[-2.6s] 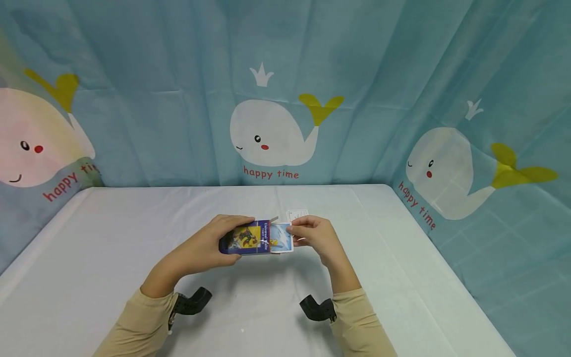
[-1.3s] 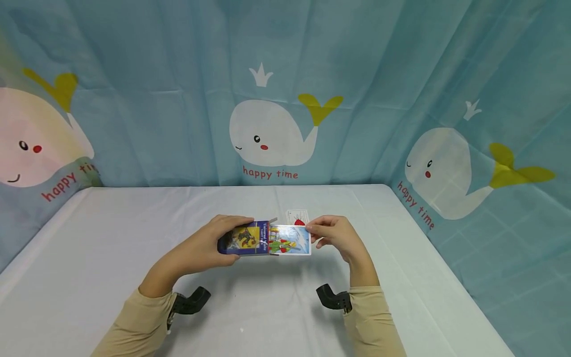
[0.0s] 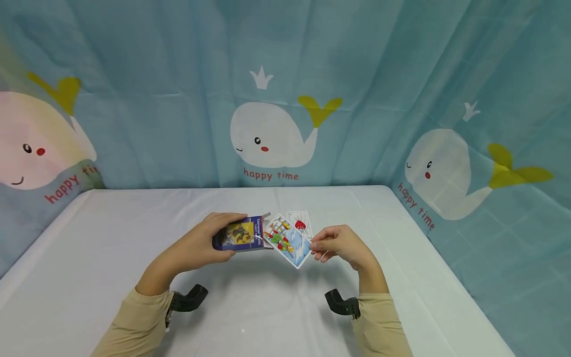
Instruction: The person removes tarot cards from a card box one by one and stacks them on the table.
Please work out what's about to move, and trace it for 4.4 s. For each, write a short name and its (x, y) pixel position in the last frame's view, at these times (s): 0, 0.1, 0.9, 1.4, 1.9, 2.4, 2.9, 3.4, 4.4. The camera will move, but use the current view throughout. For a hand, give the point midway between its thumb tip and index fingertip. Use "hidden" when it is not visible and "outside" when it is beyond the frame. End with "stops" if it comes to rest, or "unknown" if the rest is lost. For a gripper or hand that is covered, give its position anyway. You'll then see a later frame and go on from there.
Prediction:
tarot card with blue sky and colorful figures: (288, 240) (288, 240) (304, 222) (305, 219) (301, 222) stops
right hand: (305, 249) (306, 249) (314, 236) (310, 233) (306, 235) stops

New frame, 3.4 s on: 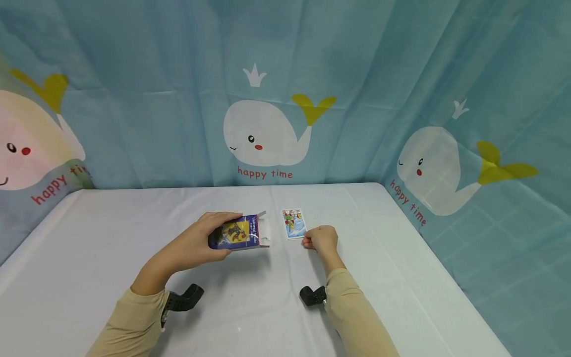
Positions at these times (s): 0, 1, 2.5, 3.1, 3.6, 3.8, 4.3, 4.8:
right hand: (300, 237) (300, 236) (279, 228) (265, 227) (262, 228) stops

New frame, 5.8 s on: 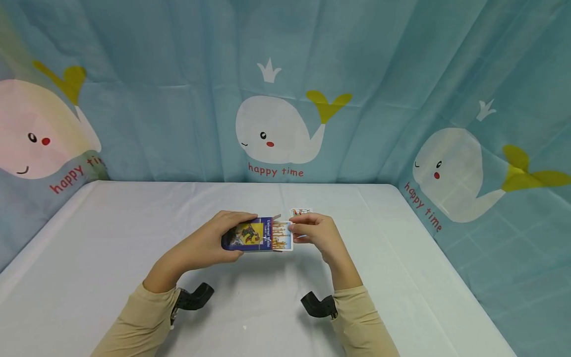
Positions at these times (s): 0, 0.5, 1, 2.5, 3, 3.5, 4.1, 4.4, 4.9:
tarot card with upright wands and red-clad figure: (274, 236) (277, 235) (285, 232) (289, 238) (290, 232) (300, 221) (308, 217) stops
left hand: (243, 235) (242, 235) (237, 233) stops
right hand: (284, 225) (289, 224) (299, 221) (303, 238) (308, 237) (315, 234) stops

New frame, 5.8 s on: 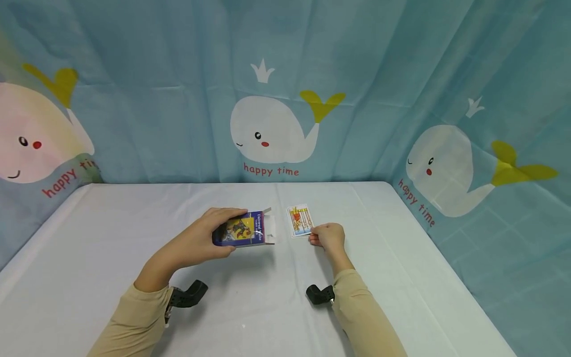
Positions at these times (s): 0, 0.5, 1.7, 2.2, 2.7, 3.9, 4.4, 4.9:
right hand: (307, 232) (306, 232) (307, 234) (306, 234) (306, 234) (310, 230) (302, 225) (287, 227)

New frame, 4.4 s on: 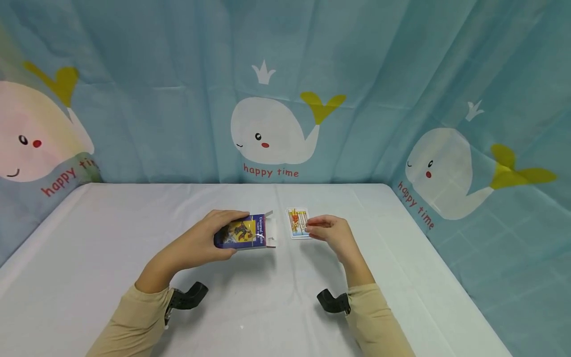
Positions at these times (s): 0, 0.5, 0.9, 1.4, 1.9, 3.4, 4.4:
left hand: (235, 234) (237, 235) (239, 236) (241, 237) (246, 241) (242, 238) (239, 236)
right hand: (301, 227) (286, 228) (278, 229) (272, 230) (271, 230) (299, 225) (311, 237)

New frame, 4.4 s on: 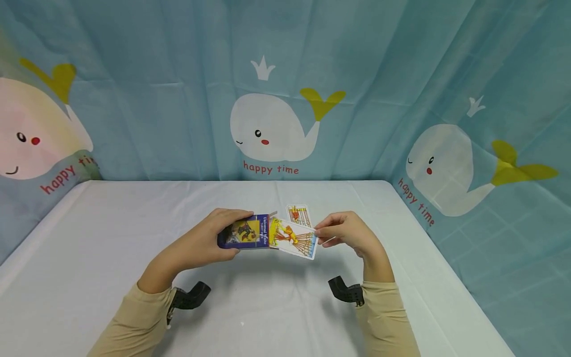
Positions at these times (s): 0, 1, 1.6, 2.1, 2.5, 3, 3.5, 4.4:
tarot card with figure carrying fanned wands: (294, 238) (304, 210) (301, 213) (300, 218) stops
right hand: (311, 234) (319, 222) (312, 224) (309, 228) (308, 229) (308, 230) (307, 231) (296, 208)

